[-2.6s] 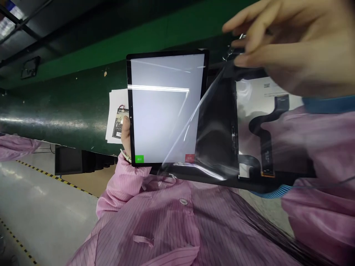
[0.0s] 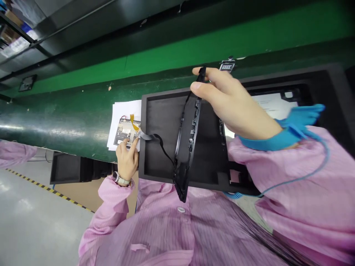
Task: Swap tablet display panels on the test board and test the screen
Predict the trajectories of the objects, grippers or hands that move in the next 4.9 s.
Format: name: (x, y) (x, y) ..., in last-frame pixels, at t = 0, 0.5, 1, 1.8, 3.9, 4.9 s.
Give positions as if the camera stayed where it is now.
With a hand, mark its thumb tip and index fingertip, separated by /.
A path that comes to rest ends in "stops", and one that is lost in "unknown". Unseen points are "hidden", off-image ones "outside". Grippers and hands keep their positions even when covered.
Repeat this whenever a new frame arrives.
tablet display panel: (190, 137) (183, 128) (127, 49) stops
tablet display panel: (269, 115) (269, 115) (269, 115) (269, 115) (263, 127) hidden
orange flex cable: (134, 123) (136, 122) (140, 128) (129, 116) stops
left hand: (134, 149)/(138, 139) (136, 129)/(138, 122) (141, 126)/(140, 130) (125, 119)/(126, 118) unknown
right hand: (191, 88)/(189, 80) (203, 100)/(200, 95) (162, 120)/(161, 121) (157, 117)/(158, 125) (248, 127)/(283, 109) unknown

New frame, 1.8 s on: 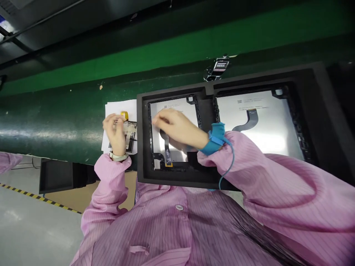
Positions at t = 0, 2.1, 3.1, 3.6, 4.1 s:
tablet display panel: (260, 127) (273, 124) hidden (213, 128) (199, 124)
orange flex cable: (125, 116) (125, 116) (125, 116) (120, 123) (118, 101)
right hand: (154, 118)/(155, 126) (244, 125)/(275, 106) unknown

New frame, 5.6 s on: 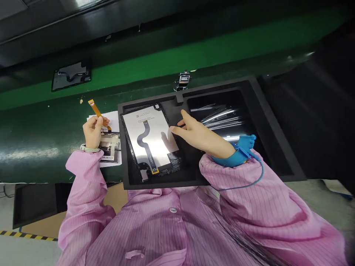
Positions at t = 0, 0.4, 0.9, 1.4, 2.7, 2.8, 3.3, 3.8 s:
orange flex cable: (98, 114) (104, 116) (101, 116) (104, 120) (124, 143) stops
left hand: (102, 116)/(106, 121) (107, 119)/(110, 122) (105, 118)/(109, 124) (104, 120)/(109, 124) (129, 142)/(127, 146) stops
right hand: (168, 128)/(176, 112) (162, 129)/(162, 125) (170, 137)/(178, 137) (141, 143)/(143, 135) (133, 146)/(137, 149) stops

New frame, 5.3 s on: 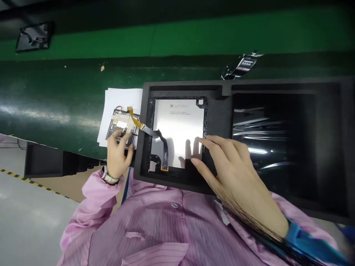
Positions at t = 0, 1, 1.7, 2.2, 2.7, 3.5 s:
tablet display panel: (176, 135) (179, 133) (137, 131) (154, 129) (171, 126) (169, 129)
left hand: (129, 143)/(130, 134) (154, 164)/(158, 153) (124, 125)/(128, 109) unknown
right hand: (195, 161)/(196, 141) (212, 164)/(214, 137) (132, 192)/(131, 145) (173, 161)/(164, 129) (150, 162)/(180, 91) (289, 102)/(283, 72)

